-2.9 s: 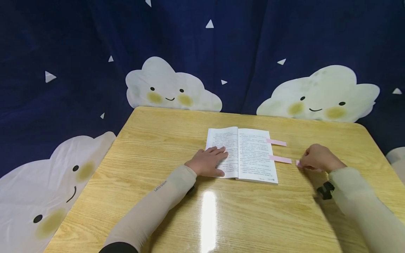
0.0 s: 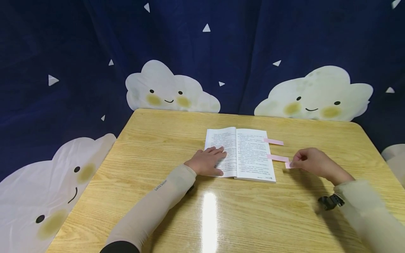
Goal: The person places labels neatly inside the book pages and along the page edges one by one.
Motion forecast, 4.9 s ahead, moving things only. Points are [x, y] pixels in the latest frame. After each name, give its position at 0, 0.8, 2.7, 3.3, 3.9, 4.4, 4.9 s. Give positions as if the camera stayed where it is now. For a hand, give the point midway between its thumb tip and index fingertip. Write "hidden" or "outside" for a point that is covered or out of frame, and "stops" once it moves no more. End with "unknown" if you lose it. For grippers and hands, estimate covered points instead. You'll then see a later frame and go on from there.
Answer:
pink sticky label: [289, 165] [276, 171] [272, 174] stops
right hand: [292, 165] [280, 170] [277, 173] [275, 172] [276, 177] stops

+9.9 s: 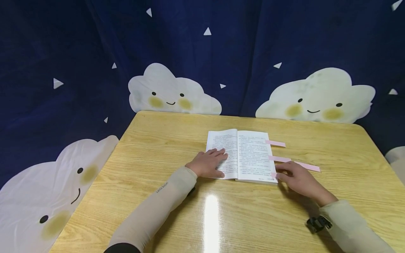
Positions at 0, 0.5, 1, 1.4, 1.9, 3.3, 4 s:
pink sticky label: [274, 175] [279, 169] [268, 152] hidden hidden hidden hidden
right hand: [275, 171] [279, 161] [272, 149] [256, 146] [247, 145] [235, 155] [237, 159]

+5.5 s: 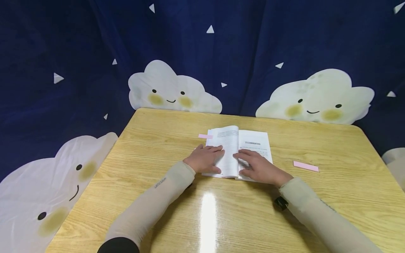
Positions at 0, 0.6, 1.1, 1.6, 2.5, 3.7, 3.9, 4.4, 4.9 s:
right hand: [239, 163] [240, 163] [253, 156] [293, 153] [309, 167] stops

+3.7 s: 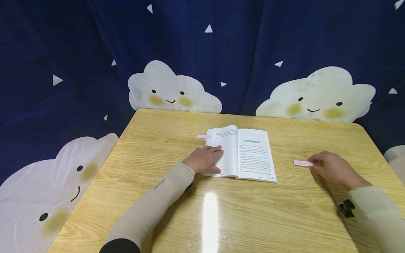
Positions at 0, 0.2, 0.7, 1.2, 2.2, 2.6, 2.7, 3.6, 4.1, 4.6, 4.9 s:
right hand: [310, 165] [310, 165] [311, 167] [311, 167] [304, 165] [301, 166] [301, 165] [302, 165] stops

